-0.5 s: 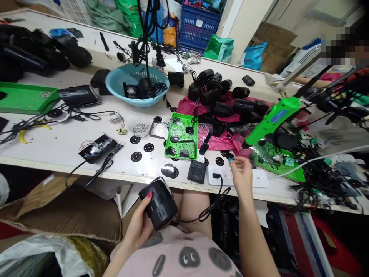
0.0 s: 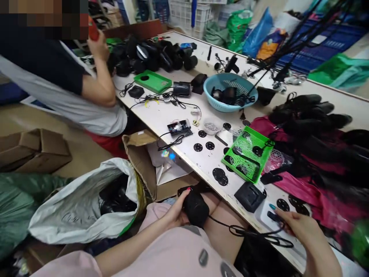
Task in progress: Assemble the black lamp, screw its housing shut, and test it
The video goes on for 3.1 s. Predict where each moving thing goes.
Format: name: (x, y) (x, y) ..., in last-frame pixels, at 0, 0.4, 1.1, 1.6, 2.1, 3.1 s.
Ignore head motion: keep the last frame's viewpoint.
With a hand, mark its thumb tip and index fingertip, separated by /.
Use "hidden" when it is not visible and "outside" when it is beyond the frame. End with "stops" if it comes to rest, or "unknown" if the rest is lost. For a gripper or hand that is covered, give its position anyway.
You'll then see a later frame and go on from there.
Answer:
black lamp with power cord: (196, 208) (193, 214) (201, 230) (199, 229) (198, 228) (198, 223)
left hand: (189, 189)/(195, 196) (187, 196)/(188, 192) (195, 209)/(202, 217) (194, 209)/(200, 216) (193, 208)/(199, 216) (193, 205)/(198, 209)

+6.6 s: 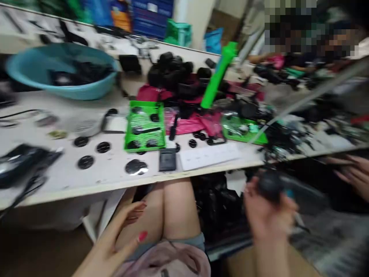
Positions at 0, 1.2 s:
black lamp with power cord: (270, 186) (90, 243)
left hand: (143, 233)/(140, 206) (71, 227)/(87, 212)
right hand: (273, 196)/(260, 178) (211, 184)/(210, 180)

